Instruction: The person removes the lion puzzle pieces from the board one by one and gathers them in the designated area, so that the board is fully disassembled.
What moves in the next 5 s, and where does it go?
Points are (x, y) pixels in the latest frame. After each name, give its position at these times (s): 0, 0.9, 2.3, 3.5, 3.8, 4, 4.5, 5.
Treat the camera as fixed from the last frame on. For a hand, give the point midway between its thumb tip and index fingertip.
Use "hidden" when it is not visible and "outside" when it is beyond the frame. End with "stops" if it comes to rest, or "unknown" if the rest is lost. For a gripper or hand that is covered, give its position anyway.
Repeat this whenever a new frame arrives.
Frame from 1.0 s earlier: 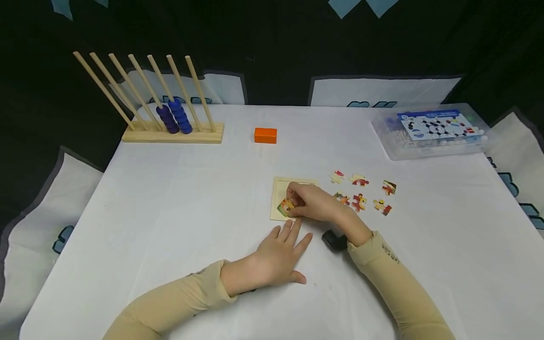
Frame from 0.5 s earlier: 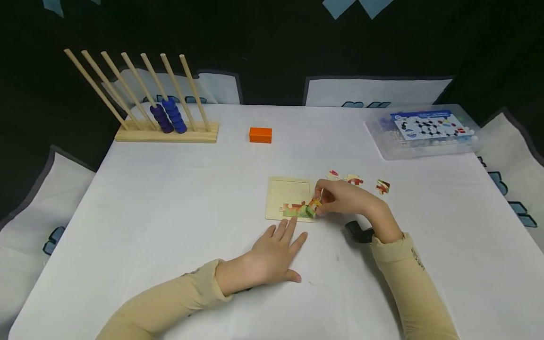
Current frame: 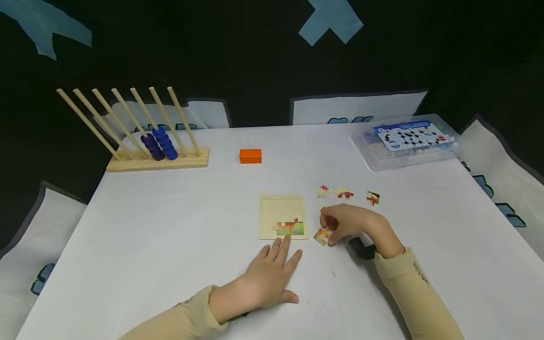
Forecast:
green and red edge puzzle piece: (283, 228) (283, 229) (282, 228) (282, 228) (283, 226) (289, 224) (319, 223) (361, 237)
right hand: (321, 234) (277, 229) (276, 231) (277, 226) (277, 228) (282, 225) (311, 223) (353, 240)

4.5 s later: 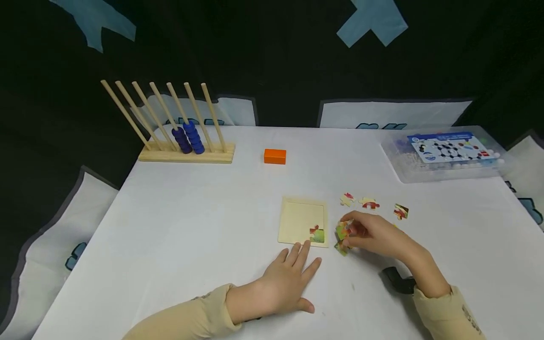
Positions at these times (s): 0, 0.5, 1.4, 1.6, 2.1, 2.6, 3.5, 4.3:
green and red edge puzzle piece: (343, 232) (386, 251) (379, 254) stops
right hand: (333, 231) (377, 253) (370, 255) (362, 249) (307, 232) (304, 239) (307, 233) (308, 234)

